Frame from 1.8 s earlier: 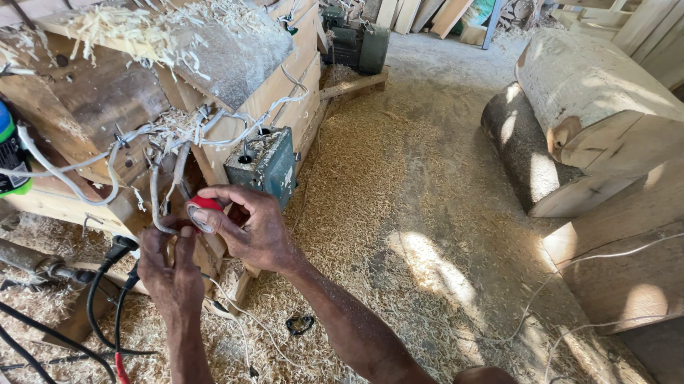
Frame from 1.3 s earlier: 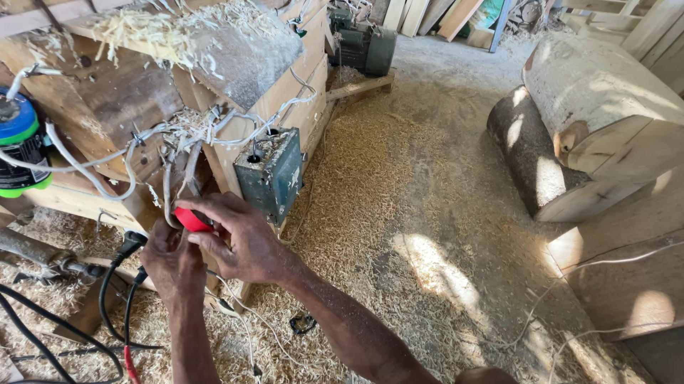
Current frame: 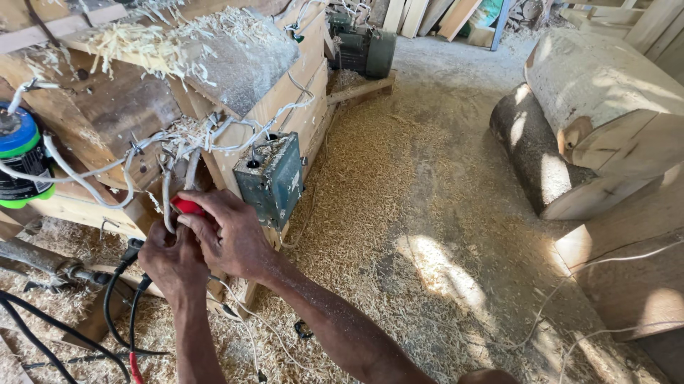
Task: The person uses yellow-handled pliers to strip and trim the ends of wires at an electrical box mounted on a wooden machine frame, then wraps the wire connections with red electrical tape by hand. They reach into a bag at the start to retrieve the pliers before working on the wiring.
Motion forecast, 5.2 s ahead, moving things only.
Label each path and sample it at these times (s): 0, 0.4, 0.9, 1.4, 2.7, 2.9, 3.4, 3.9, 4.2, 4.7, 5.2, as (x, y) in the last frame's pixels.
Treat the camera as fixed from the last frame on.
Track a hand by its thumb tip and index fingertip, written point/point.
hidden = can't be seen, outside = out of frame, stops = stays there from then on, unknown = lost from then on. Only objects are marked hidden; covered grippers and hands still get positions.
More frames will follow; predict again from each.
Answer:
red electrical tape roll: (190, 208) (195, 201) (184, 214) (195, 213) (199, 216) (197, 213) (198, 216) (216, 224) (224, 219) (227, 213) (196, 217)
left hand: (184, 225)/(185, 219) (181, 223)/(166, 209) (179, 231)/(186, 234) (190, 220)/(192, 227) (189, 212)/(192, 212) (187, 218)/(190, 211) (189, 221)/(193, 222) (201, 219)/(201, 211) (210, 232)/(201, 223) (212, 232)/(199, 221) (199, 228)/(194, 217)
right hand: (188, 223)/(183, 194) (181, 213)/(185, 192) (183, 206)/(182, 198) (187, 202)/(189, 191) (190, 199)/(189, 191) (207, 197)/(196, 188) (213, 226)/(205, 223) (228, 238)/(224, 236) (235, 236)/(232, 228) (222, 223)/(230, 205) (167, 228)/(183, 204)

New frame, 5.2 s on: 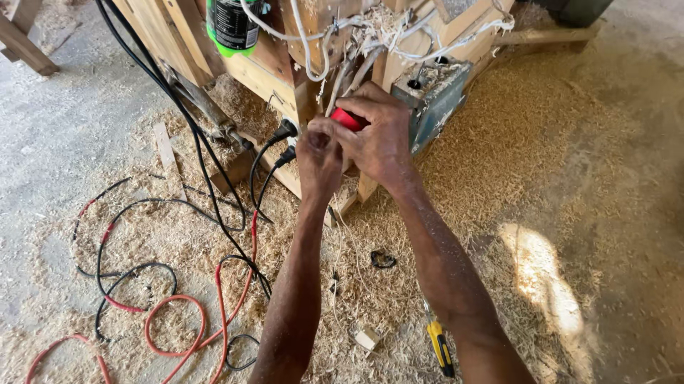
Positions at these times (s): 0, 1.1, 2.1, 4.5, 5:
red electrical tape roll: (347, 119) (344, 100) (346, 114) hidden hidden
left hand: (340, 132)/(339, 119) (334, 128)/(328, 111) (349, 135)/(330, 108) unknown
right hand: (322, 121)/(341, 103) (348, 111)/(348, 102) (353, 122)/(349, 109) (249, 283)/(266, 247) (235, 282)/(256, 255)

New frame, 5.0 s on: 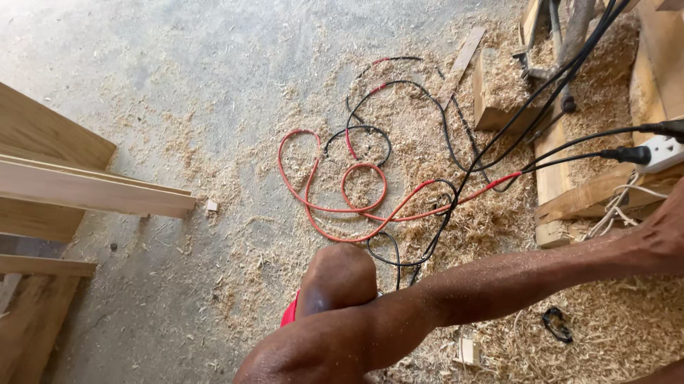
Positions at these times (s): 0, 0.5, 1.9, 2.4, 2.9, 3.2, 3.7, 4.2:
right hand: (563, 240)/(593, 235) outside unknown

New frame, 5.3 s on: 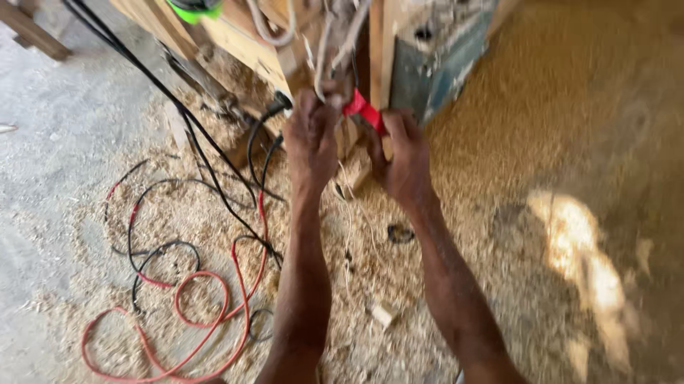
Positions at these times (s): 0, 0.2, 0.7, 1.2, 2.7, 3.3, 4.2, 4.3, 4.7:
red electrical tape roll: (369, 115) (369, 128) (350, 86) (330, 87) (340, 93) (344, 96) (353, 136) (351, 137) (343, 100)
left hand: (330, 104)/(335, 99) (340, 112)/(339, 105) (343, 116)/(339, 115) (359, 96)/(296, 55) (333, 92)/(321, 73) (333, 94)/(319, 72) (331, 98)/(340, 99) (329, 98)/(340, 97) (328, 97)/(337, 106)
right hand: (373, 132)/(378, 120) (367, 141)/(375, 118) (328, 75)/(345, 70) (314, 66)/(324, 64) (348, 109)/(349, 98) (356, 116)/(351, 99) (346, 150)/(352, 144) (339, 158)/(349, 146) (340, 90)/(342, 105)

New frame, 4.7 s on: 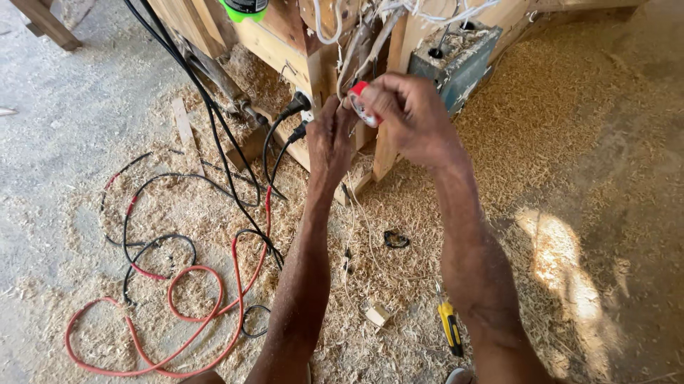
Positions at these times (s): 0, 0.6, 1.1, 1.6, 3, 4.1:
red electrical tape roll: (364, 103) (359, 93) (357, 90) (359, 95) (364, 117) (381, 153)
left hand: (346, 101)/(353, 111) (362, 116)/(345, 99) (356, 105)/(359, 104) (360, 108)/(357, 116) (352, 107)/(345, 136) (362, 131)/(358, 130)
right hand: (364, 94)/(362, 109) (359, 92)/(356, 98) (370, 109)/(372, 74) (355, 132)/(357, 96) (367, 133)/(372, 134) (367, 146)/(366, 141)

